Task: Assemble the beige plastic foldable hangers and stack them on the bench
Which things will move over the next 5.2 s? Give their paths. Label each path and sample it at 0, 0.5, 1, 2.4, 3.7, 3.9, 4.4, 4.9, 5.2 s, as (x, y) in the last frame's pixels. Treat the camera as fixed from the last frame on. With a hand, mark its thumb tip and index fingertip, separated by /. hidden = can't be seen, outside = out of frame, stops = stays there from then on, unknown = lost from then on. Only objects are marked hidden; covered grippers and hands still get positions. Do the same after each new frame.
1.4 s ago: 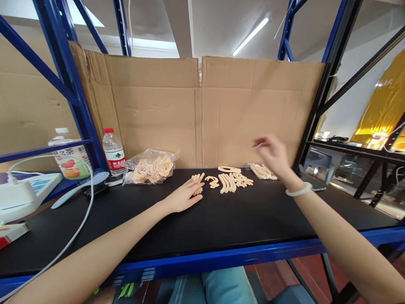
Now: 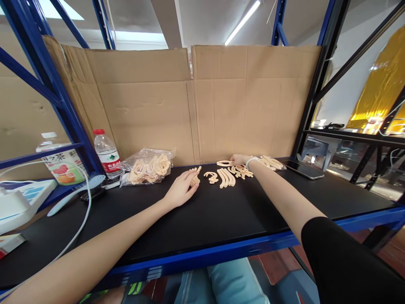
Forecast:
beige foldable hanger: (225, 163) (226, 157) (211, 183) (199, 178) (194, 190) (192, 191) (193, 191) (199, 191) (199, 188)
left hand: (197, 184)/(200, 174) (196, 184)/(200, 174) (209, 193)/(209, 182) (200, 173)/(201, 183) (215, 203)/(211, 202) (212, 202)/(208, 206) (209, 204)/(206, 209) (212, 206)/(212, 206) (212, 206)/(212, 208)
right hand: (230, 165)/(230, 164) (229, 157)/(231, 157) (217, 184)/(222, 183) (228, 176)/(225, 173) (216, 202)/(223, 203) (217, 204)/(223, 202) (216, 206)/(222, 205) (235, 167)/(232, 170) (241, 165)/(238, 167)

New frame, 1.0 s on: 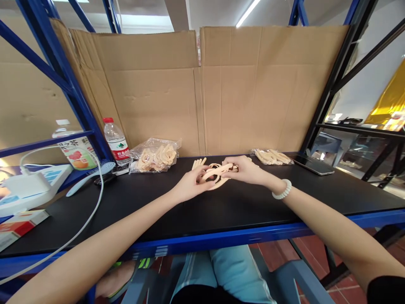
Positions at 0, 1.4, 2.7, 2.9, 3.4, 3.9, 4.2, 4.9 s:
beige foldable hanger: (216, 173) (204, 168) (199, 180) (197, 181) (197, 180) (204, 181) (204, 178) (209, 171)
left hand: (214, 183)/(214, 173) (205, 163)/(206, 173) (219, 193)/(215, 192) (216, 192)/(212, 196) (213, 194)/(210, 198) (216, 195)/(216, 195) (216, 195)/(216, 198) (219, 188)/(216, 190)
right hand: (222, 174)/(226, 174) (233, 167)/(230, 164) (221, 192)/(227, 193) (221, 194)/(227, 193) (220, 196)/(225, 195) (241, 159)/(237, 162) (246, 157)/(243, 159) (217, 189)/(217, 189)

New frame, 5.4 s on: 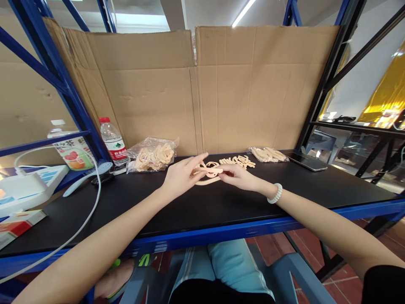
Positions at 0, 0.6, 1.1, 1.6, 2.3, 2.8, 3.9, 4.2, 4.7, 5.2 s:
beige foldable hanger: (208, 174) (201, 168) (203, 171) (202, 172) (201, 175) (202, 175) (201, 176) (202, 178) (205, 174) (207, 178)
beige curved hanger arm: hidden hidden hidden (235, 156) (228, 159) (224, 167) (219, 161) stops
left hand: (206, 172)/(207, 158) (199, 160)/(194, 162) (202, 166)/(198, 166) (198, 164)/(196, 165) (199, 169)/(198, 169) (199, 169)/(198, 169) (200, 169)/(198, 170) (200, 170)/(199, 171) (206, 168)/(203, 169) (204, 169)/(203, 169)
right hand: (219, 175)/(222, 181) (219, 177)/(216, 172) (218, 178)/(224, 179) (221, 174)/(221, 181) (229, 164)/(226, 168) (221, 172)/(219, 173) (232, 160)/(229, 151) (234, 160)/(230, 158) (223, 155)/(220, 155) (218, 172)/(220, 174)

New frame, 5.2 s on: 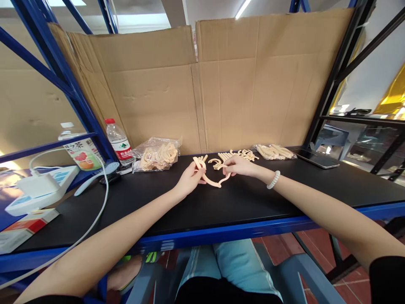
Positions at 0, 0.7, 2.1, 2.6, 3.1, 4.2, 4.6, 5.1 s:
beige foldable hanger: (211, 177) (212, 185) (200, 191) (207, 178) (206, 170) (198, 170) hidden hidden
beige curved hanger arm: hidden hidden hidden hidden hidden hidden (188, 159) (193, 166)
left hand: (207, 168)/(206, 168) (212, 173)/(212, 164) (203, 168)/(204, 174) (200, 159)/(197, 165) (198, 164)/(200, 156) (210, 176)/(208, 181) (194, 170)/(197, 175) (195, 172)/(198, 167)
right hand: (221, 171)/(223, 173) (214, 167)/(216, 174) (244, 146)/(242, 149) (223, 167)/(218, 163) (214, 177)/(220, 177) (215, 175)/(217, 177) (226, 154)/(223, 160) (226, 159)/(222, 162)

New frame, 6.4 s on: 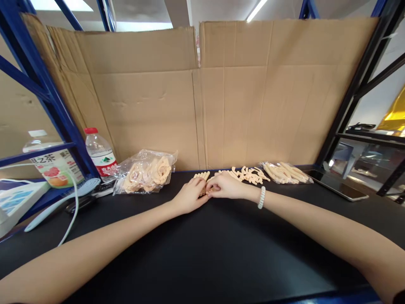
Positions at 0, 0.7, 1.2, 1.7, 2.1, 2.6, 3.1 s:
left hand: (210, 195)/(207, 192) (204, 189)/(208, 184) (206, 185)/(205, 182) (206, 185)/(206, 180) (206, 185)/(206, 180) (193, 180)/(193, 179) (204, 210)/(208, 214)
right hand: (209, 194)/(209, 194) (220, 181)/(217, 180) (223, 185)/(226, 183) (246, 182)/(242, 171) (244, 178)/(240, 170) (241, 188)/(235, 188) (233, 211)/(226, 215)

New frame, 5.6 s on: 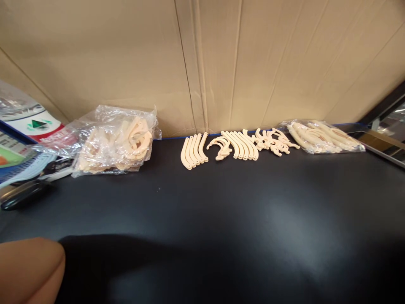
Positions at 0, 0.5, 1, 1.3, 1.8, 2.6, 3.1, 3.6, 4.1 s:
beige curved hanger arm: (185, 154) (185, 154) (185, 154) (185, 154) (177, 153) (165, 157) (197, 164) (190, 166) (194, 179)
beige hanger hook: (220, 147) (220, 147) (220, 147) (220, 147) (214, 146) (215, 166) (242, 162) (237, 161) (236, 167)

